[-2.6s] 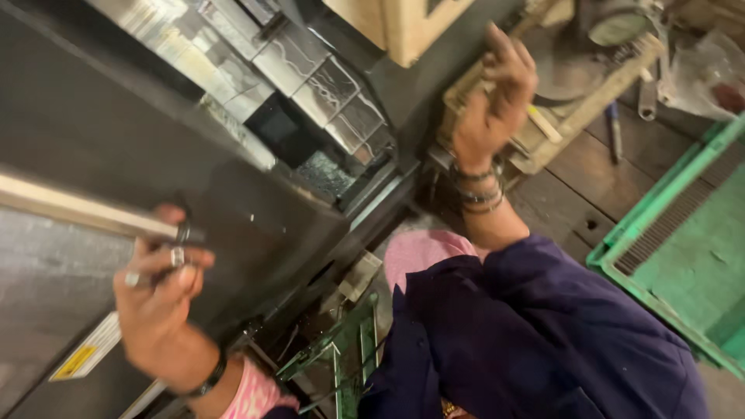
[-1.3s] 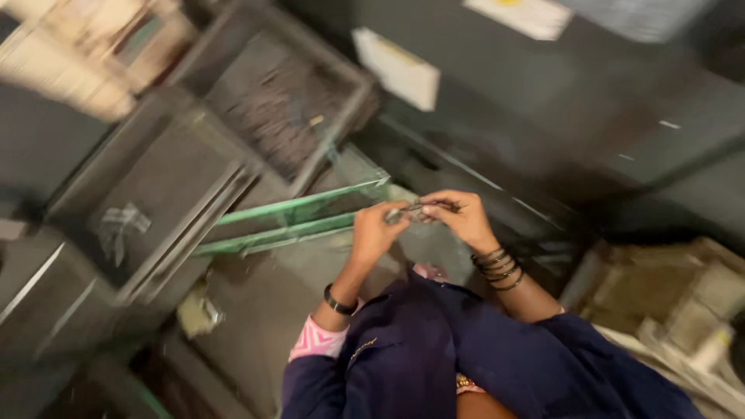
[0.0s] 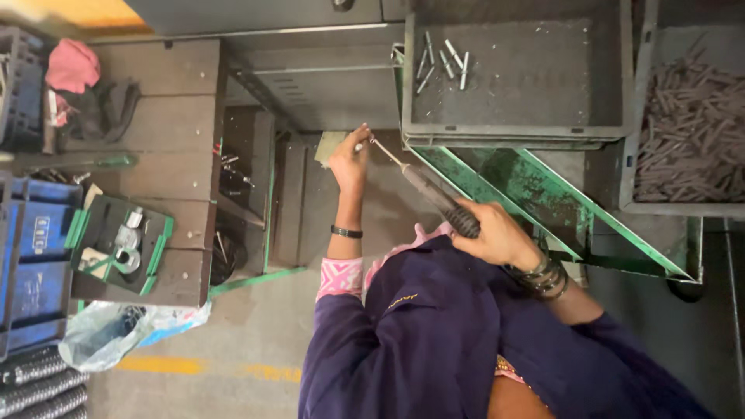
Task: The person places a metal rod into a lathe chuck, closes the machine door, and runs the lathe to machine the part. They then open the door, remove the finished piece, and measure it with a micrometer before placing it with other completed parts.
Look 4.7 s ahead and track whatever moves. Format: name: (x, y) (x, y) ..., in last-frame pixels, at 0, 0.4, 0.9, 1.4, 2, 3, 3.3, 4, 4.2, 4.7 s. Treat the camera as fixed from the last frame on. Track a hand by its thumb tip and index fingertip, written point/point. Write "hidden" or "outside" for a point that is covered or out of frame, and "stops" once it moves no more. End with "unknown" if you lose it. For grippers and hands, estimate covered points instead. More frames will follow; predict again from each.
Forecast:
air blow gun: (435, 196) (424, 202) (424, 202) (721, 153) hidden hidden hidden hidden hidden hidden
plain steel rod: (360, 147) (352, 156) (359, 139) (435, 146) (588, 362) (541, 395) (499, 297) (337, 129) (337, 115) (338, 80)
small dark metal pin: (370, 139) (361, 132) hidden hidden (592, 410) outside hidden hidden hidden hidden
grey sliding lathe door with paper sheet: (268, 14) (268, 14) (268, 14) (268, 14) (268, 14) (268, 14) (268, 14) (268, 14) outside outside
left hand: (368, 138)/(367, 132) (359, 132)/(357, 118) (375, 111)/(384, 111) (459, 147)/(462, 143) (580, 390)/(590, 392) (571, 397)/(562, 409) (514, 288)/(536, 288) outside outside outside
right hand: (455, 239)/(452, 214) (442, 241)/(434, 197) (443, 245)/(432, 201) (733, 147)/outside outside outside (492, 305)/(513, 300) (327, 125)/(326, 120) (307, 63)/(306, 56) (295, 57)/(294, 64)

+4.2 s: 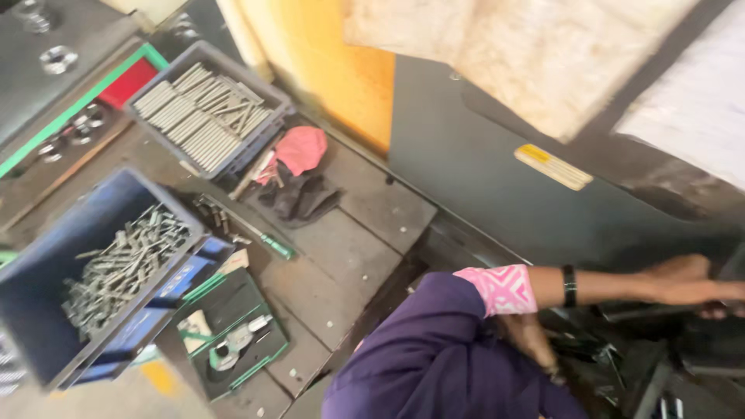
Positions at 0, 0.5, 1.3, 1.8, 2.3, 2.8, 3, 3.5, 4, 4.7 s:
plain steel rod: (479, 348) (499, 310) (528, 256) (575, 236) (598, 231) (596, 241) (606, 236) (595, 168) (564, 155) (570, 81)
machined steel pin with collar: hidden hidden (610, 53) (610, 53) (610, 53) (588, 70) (598, 101) (576, 125) (504, 110) (390, 166)
grey sliding lathe door with paper sheet: (582, 175) (520, 153) (396, 83) (426, 26) (426, 26) (426, 26) (426, 26) (426, 26) (426, 26) (341, 68)
left hand: outside/(725, 318) (659, 257)/(636, 273) (412, 118)/(383, 111) (489, 127)/(497, 118) (537, 100)/(544, 91) (569, 66)/(579, 63) (601, 112)/(593, 99) (564, 137)/(578, 137) (442, 142)/(443, 127) (363, 186)/(367, 185)
right hand: (488, 295)/(488, 282) (476, 272)/(468, 271) (537, 249)/(526, 250) (589, 233)/(579, 231) (587, 239)/(599, 220) (597, 252)/(594, 237) (590, 258)/(604, 235) (565, 169)/(580, 148) (554, 156)/(556, 159) (556, 85)/(566, 75)

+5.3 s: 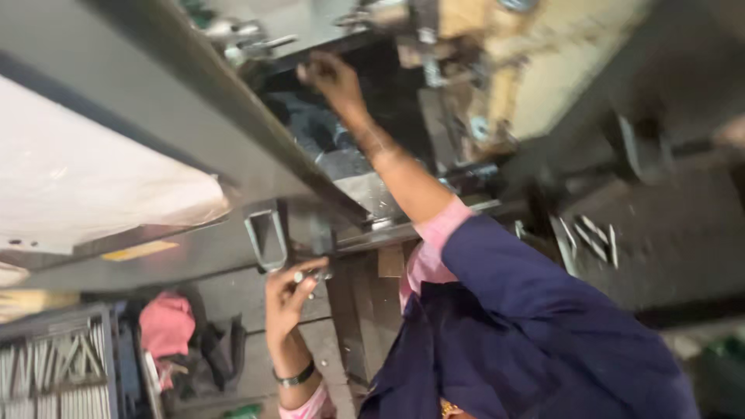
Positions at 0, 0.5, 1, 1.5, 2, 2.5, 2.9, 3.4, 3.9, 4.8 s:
air blow gun: hidden outside outside outside (535, 400) (587, 403) (593, 404) outside hidden hidden
machined steel pin with collar: (306, 277) (446, 237) (461, 205) (511, 282) (471, 334) (485, 301) (480, 278) (490, 312) outside outside
grey sliding lathe door with paper sheet: (151, 198) (345, 172) (412, 142) (411, 303) stops
left hand: (313, 282)/(318, 268) (431, 218)/(437, 207) (433, 187)/(438, 176) (469, 247)/(470, 234) (443, 278)/(454, 273) (470, 259)/(475, 243) (452, 239)/(467, 236) (470, 286)/(465, 273) (386, 411)/(374, 397) outside

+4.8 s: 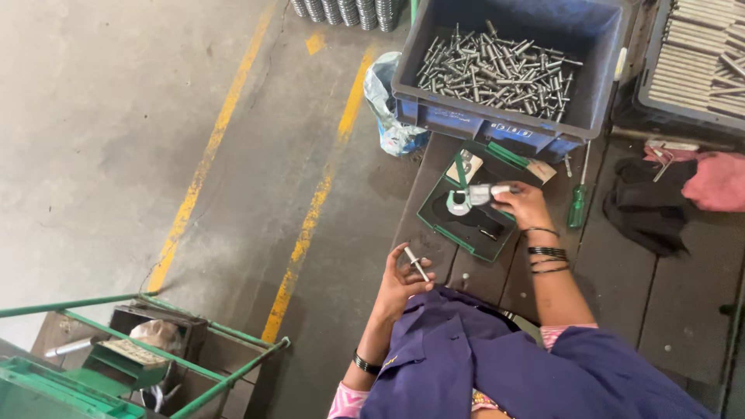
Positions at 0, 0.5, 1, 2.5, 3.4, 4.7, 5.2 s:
digital micrometer: (477, 196) (487, 192) (615, 247) (589, 253) (579, 244) (574, 254) (574, 263)
machined steel pin with collar: (417, 264) (418, 250) (504, 225) (515, 248) (512, 244) (509, 254) (506, 258)
left hand: (427, 286)/(406, 245) (430, 272)/(408, 231) (496, 261)/(512, 199) (506, 279)/(527, 220) (503, 276)/(523, 219) (501, 279)/(521, 234) (499, 288)/(518, 234)
right hand: (498, 193)/(496, 184) (491, 183)/(503, 174) (633, 244)/(613, 217) (599, 248)/(587, 224) (589, 238)/(594, 216) (596, 244)/(588, 217) (587, 258)/(595, 226)

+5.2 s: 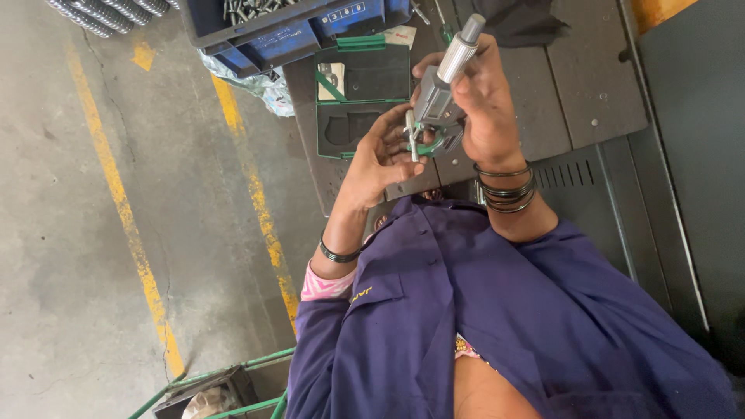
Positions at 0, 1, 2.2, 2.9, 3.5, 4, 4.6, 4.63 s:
digital micrometer: (442, 93) (444, 92) (448, 103) (444, 105) (441, 102) (435, 99) (395, 107) (390, 110)
machined steel pin with collar: (412, 135) (416, 135) (406, 134) (404, 134) (403, 133) (400, 132) (275, 156) (277, 162)
left hand: (421, 168)/(410, 105) (426, 165)/(412, 107) (420, 170)/(401, 103) (415, 168)/(398, 105) (414, 165)/(397, 103) (410, 164)/(395, 102) (276, 162)/(253, 142) (276, 166)/(256, 146)
right hand: (462, 80)/(456, 43) (464, 68)/(448, 60) (478, 85)/(451, 65) (474, 88)/(446, 65) (468, 83)/(441, 68) (465, 76)/(433, 62) (390, 87)/(395, 70) (387, 88)/(393, 73)

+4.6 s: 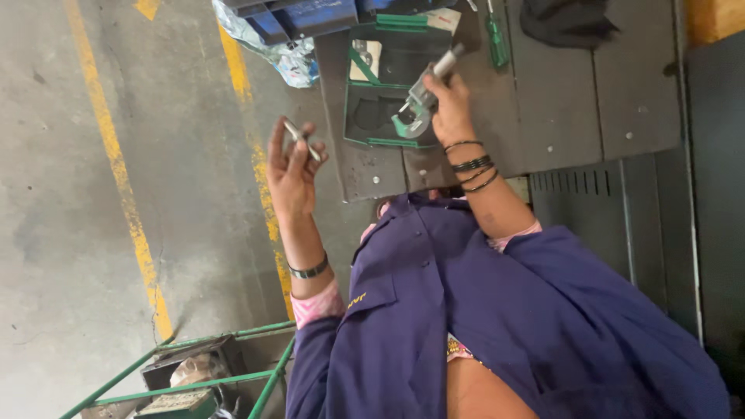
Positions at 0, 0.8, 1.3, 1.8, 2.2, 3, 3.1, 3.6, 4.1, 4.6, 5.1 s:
digital micrometer: (424, 99) (390, 116) hidden hidden hidden hidden hidden hidden hidden hidden hidden
machined steel pin with collar: (303, 141) outside hidden hidden hidden hidden hidden hidden hidden hidden hidden
left hand: (303, 145)/(282, 122) outside (601, 255)/(589, 252) outside outside outside outside outside outside outside outside
right hand: (424, 75)/(431, 60) (459, 168)/(459, 152) (462, 346)/(476, 339) outside outside outside outside outside outside outside outside

